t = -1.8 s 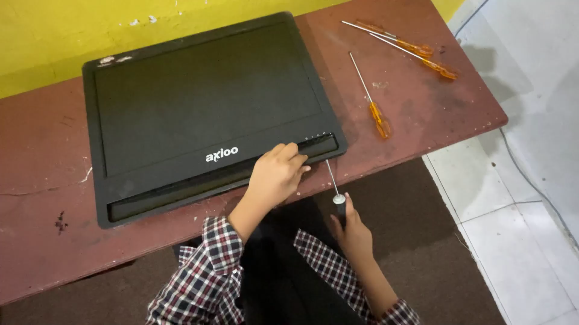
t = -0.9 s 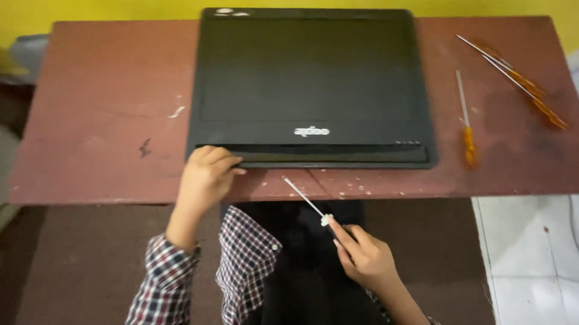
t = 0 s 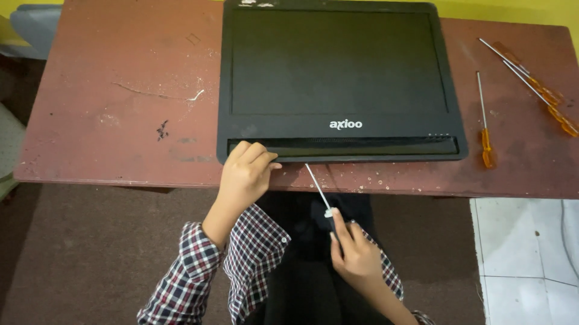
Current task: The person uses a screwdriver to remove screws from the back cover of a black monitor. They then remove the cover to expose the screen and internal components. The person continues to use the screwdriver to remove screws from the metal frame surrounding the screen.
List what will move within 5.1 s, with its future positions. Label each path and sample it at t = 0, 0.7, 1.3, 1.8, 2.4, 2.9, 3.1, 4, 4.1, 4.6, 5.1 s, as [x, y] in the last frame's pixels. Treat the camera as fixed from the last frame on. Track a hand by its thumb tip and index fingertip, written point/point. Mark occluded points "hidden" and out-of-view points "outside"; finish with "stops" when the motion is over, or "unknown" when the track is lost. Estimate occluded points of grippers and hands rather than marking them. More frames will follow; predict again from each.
black monitor with LCD panel: [338, 76] [338, 76] [338, 76] [337, 77] [343, 74] [345, 73] [350, 73] [378, 74] [378, 74] [372, 72] [367, 74]
black Axioo bezel cover: [346, 125] [346, 125] [346, 125] [345, 125] [374, 104] [393, 83] [406, 82] [438, 71] [438, 71] [434, 69] [426, 69]
black-handled screwdriver: [329, 213] [322, 216] [287, 208] [405, 188] [443, 108] [450, 155] [458, 199] [404, 228] [399, 227] [392, 220] [363, 218]
left hand: [278, 158]/[273, 156] [231, 163]/[229, 152] [228, 159]/[229, 154] [220, 135]/[212, 118] [273, 181]/[264, 159] [328, 178]/[331, 167] [349, 192]/[359, 165] [356, 172]/[355, 158] [358, 173]/[356, 158] [303, 166]/[309, 138] [278, 148]/[281, 144]
right hand: [335, 235]/[335, 213] [331, 232]/[326, 217] [302, 226]/[290, 208] [385, 196]/[397, 179] [426, 125]/[428, 118] [437, 175]/[440, 158] [445, 217]/[448, 203] [400, 256]/[407, 223] [396, 254]/[400, 221] [388, 237]/[397, 219] [366, 240]/[366, 214]

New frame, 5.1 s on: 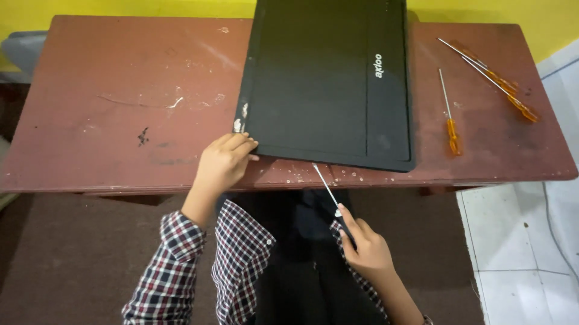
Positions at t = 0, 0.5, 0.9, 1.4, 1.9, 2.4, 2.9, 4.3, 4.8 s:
black monitor with LCD panel: [327, 74] [327, 77] [327, 77] [337, 76] [339, 78] [341, 78] [342, 74] [341, 77] [331, 87]
black Axioo bezel cover: [379, 66] [378, 67] [377, 67] [379, 56] [378, 52] [380, 51] [383, 50] [384, 51] [383, 56]
black-handled screwdriver: [339, 212] [334, 212] [334, 194] [348, 220] [349, 218] [349, 218] [341, 218] [439, 92] [421, 118]
left hand: [251, 148]/[254, 144] [256, 155]/[259, 146] [268, 163]/[267, 144] [306, 170]/[301, 162] [292, 176]/[289, 159] [294, 175]/[292, 160] [293, 172]/[293, 162] [289, 137]/[258, 116] [252, 110]/[244, 86]
right hand: [344, 233]/[342, 208] [340, 231]/[335, 205] [338, 208]/[333, 194] [354, 240]/[348, 213] [355, 238]/[350, 213] [353, 239]/[351, 209] [344, 240]/[341, 212] [427, 108]/[437, 115] [418, 139]/[425, 127]

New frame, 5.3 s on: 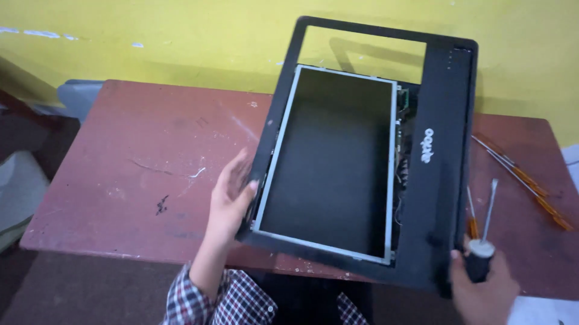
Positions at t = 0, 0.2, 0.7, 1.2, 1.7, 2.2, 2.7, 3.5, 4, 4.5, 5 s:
black Axioo bezel cover: [429, 146] [418, 169] [472, 241] outside outside outside outside stops
black-handled screwdriver: [481, 246] [461, 271] outside outside outside outside outside [515, 228] [464, 231] stops
orange-handled screwdriver: [472, 218] [472, 218] [472, 218] [472, 218] [472, 218] [472, 218] [472, 218] [472, 218] [520, 259] [328, 265] [290, 239]
left hand: [255, 183]/[245, 156] [265, 213]/[255, 193] [306, 246]/[294, 221] outside outside outside outside [312, 319]/[323, 324] outside/[310, 322] [268, 302]/[271, 306] [264, 259]/[256, 239]
right hand: [457, 255]/[477, 254] [442, 273]/[456, 262] outside outside outside outside outside [507, 248]/[503, 241] [559, 271]/[562, 256] [396, 282]/[389, 248] [359, 258]/[351, 226]

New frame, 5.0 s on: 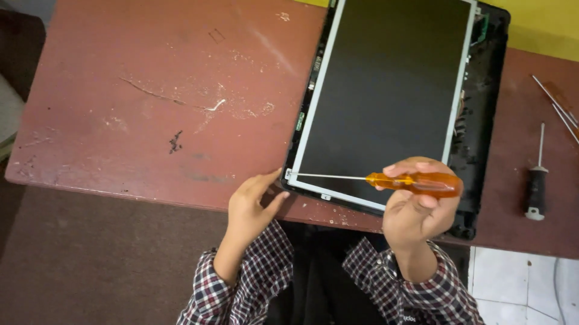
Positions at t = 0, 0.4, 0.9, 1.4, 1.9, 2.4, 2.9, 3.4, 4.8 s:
orange-handled screwdriver: [380, 181] [380, 178] [359, 192] [328, 155] [331, 169] [326, 166] [326, 171] [330, 176] [343, 171]
left hand: [289, 194]/[282, 172] [287, 193]/[281, 172] [287, 196]/[282, 177] [289, 202]/[286, 188] [278, 178]/[282, 161] [304, 167]/[311, 172] [311, 172]/[306, 171] [311, 173]/[300, 177] [296, 167]/[308, 174]
right hand: [438, 206]/[421, 167] [435, 196]/[425, 165] [374, 198]/[359, 200] [332, 179]/[347, 110] [383, 213]/[356, 163] [352, 174]/[331, 161] [366, 174]/[335, 157] [363, 213]/[323, 169] [320, 208]/[345, 161]

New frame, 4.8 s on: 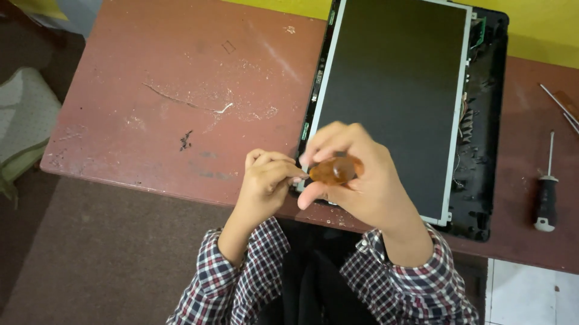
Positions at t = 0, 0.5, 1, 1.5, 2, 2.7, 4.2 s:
orange-handled screwdriver: [326, 172] [320, 168] [341, 187] [337, 170] [322, 167] [373, 144] [409, 143]
left hand: [294, 171]/[304, 179] [307, 186]/[308, 166] [307, 182]/[303, 181] [294, 179]/[303, 175] [301, 180]/[299, 176] [293, 179]/[297, 176] [223, 159]/[226, 146]
right hand: [301, 203]/[323, 160] [324, 172]/[304, 158] [302, 179]/[317, 125] [312, 172]/[321, 142] [301, 175]/[297, 173] [338, 159]/[328, 160] [376, 155]/[374, 155]

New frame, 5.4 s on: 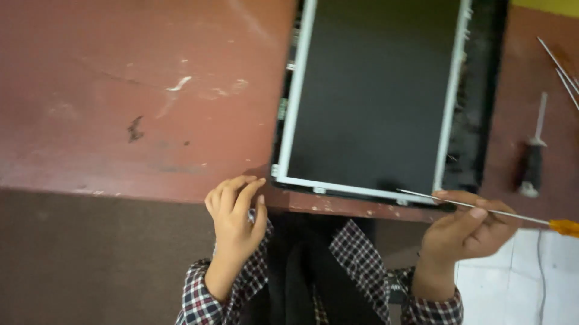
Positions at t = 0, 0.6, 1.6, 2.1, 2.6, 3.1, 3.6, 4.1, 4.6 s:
orange-handled screwdriver: [534, 220] [542, 245] [516, 237] [503, 216] [536, 249] [562, 223] outside outside [578, 225]
left hand: [259, 196]/[263, 181] [298, 201]/[296, 189] [383, 247]/[390, 240] [408, 205]/[420, 211] [418, 206]/[419, 211] [419, 202]/[412, 208] [319, 159]/[319, 152] [320, 169]/[320, 146] [319, 171]/[318, 146]
right hand: [484, 209]/[483, 207] [488, 229]/[471, 222] [457, 215]/[450, 221] [452, 212]/[438, 221] [483, 232]/[491, 192] [571, 255]/outside outside outside outside

